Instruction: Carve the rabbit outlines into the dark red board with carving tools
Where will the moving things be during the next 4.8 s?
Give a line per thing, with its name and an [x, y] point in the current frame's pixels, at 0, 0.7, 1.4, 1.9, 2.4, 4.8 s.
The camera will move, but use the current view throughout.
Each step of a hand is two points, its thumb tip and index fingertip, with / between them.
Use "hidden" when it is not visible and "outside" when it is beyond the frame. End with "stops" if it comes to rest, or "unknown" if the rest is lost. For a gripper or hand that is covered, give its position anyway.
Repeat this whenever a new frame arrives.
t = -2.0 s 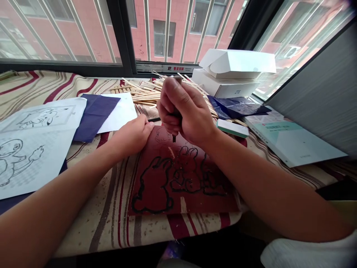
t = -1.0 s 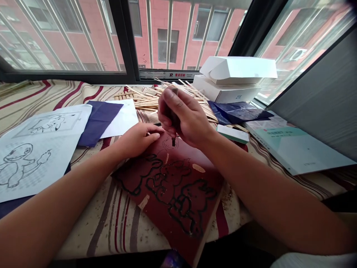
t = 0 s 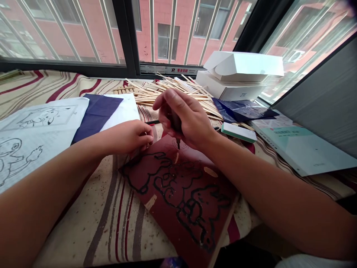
wooden-handled carving knife: [175, 123] [173, 123] [168, 130] [161, 137] [169, 127] [160, 131]
left hand: [153, 141]/[146, 147] [161, 143]/[149, 148] [162, 144]/[154, 148] unknown
right hand: [160, 80]/[160, 109] [159, 74]/[169, 110] [143, 84]/[161, 119] [131, 108]/[157, 130] [147, 80]/[163, 119] [135, 96]/[157, 126]

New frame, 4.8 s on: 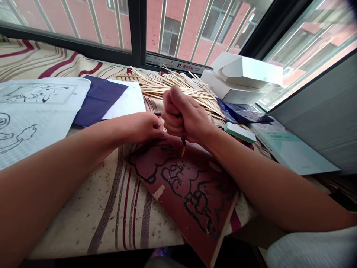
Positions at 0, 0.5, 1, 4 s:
wooden-handled carving knife: [178, 119] [182, 117] [195, 114] [209, 105]
right hand: [162, 77]/[174, 115] [171, 83]/[180, 105] [185, 59]/[189, 106] [218, 37]/[203, 97]

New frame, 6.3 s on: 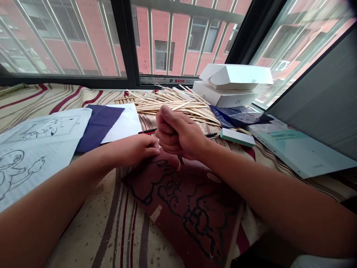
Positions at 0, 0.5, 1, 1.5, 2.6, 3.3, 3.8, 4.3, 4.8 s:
dark red board with rabbit outlines: [184, 205] [185, 204] [183, 200] [182, 196] [181, 198] [177, 172] [193, 171] stops
wooden-handled carving knife: [174, 138] [180, 130] [184, 122] [204, 125] hidden hidden hidden hidden hidden
thin metal carving tool with black handle: [209, 136] [209, 136] [209, 136] [209, 136] [204, 135] hidden [232, 182] [225, 180] [218, 173]
right hand: [154, 97]/[171, 129] [169, 85]/[178, 119] [177, 71]/[179, 115] [205, 130]/[197, 121] [206, 136]/[203, 134] [229, 159]/[219, 155] [223, 177]/[207, 167] [215, 176]/[201, 167] [212, 173]/[199, 164]

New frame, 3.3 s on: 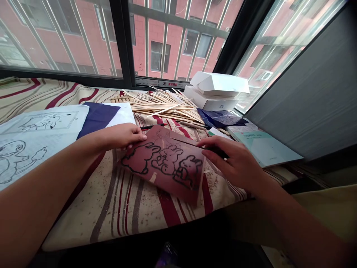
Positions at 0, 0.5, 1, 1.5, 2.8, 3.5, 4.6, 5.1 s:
dark red board with rabbit outlines: [165, 162] [177, 161] stops
thin metal carving tool with black handle: [201, 147] [194, 157] [192, 158] [189, 155] [192, 155] [193, 158] stops
left hand: [149, 138]/[138, 144] [149, 131]/[147, 126] [153, 139]/[154, 138] stops
right hand: [203, 150]/[196, 147] [199, 164]/[189, 158] [194, 165]/[185, 158] [192, 162]/[183, 157] [192, 161]/[186, 157] [191, 162]/[184, 157] [193, 162]/[186, 159] [193, 165]/[185, 160]

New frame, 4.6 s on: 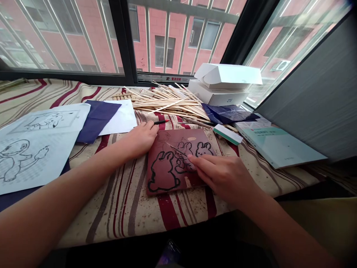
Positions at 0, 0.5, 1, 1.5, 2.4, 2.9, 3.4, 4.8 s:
dark red board with rabbit outlines: [178, 160] [179, 160] [178, 159] [177, 158] [179, 160] [179, 160] [179, 162] [180, 169]
wooden-handled carving knife: [196, 124] [196, 124] [196, 124] [196, 124] [196, 124] [196, 124] hidden [173, 92]
thin metal carving tool with black handle: [191, 158] [192, 160] [192, 162] [189, 161] [192, 160] [192, 159] [190, 116] [184, 126]
left hand: [152, 134]/[154, 135] [152, 133]/[153, 135] [151, 134]/[153, 134] [152, 133]/[153, 134] [151, 134]/[153, 133] [152, 134]/[153, 134] [153, 132]/[149, 136] [142, 141]/[143, 143]
right hand: [195, 161]/[188, 157] [194, 164]/[186, 158] [200, 170]/[190, 163] [197, 169]/[188, 162] [192, 164]/[184, 158] [196, 165]/[188, 162] [191, 119]/[187, 116] [163, 78]/[168, 88]

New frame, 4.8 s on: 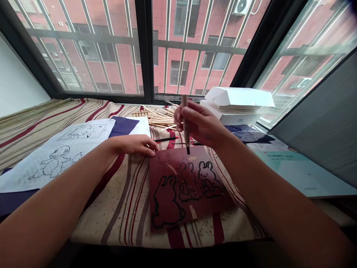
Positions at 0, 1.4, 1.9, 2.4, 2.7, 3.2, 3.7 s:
dark red board with rabbit outlines: [189, 186] hidden hidden [186, 185] [187, 173] [177, 188] [176, 196]
wooden-handled carving knife: [186, 124] [157, 153] [164, 150] [167, 146] [179, 138] [185, 138] [169, 140]
right hand: [179, 111]/[182, 116] [137, 142]/[156, 152] [155, 129]/[168, 146] [155, 122]/[167, 140] [172, 113]/[180, 133] [177, 112]/[184, 130] [163, 112]/[167, 132]

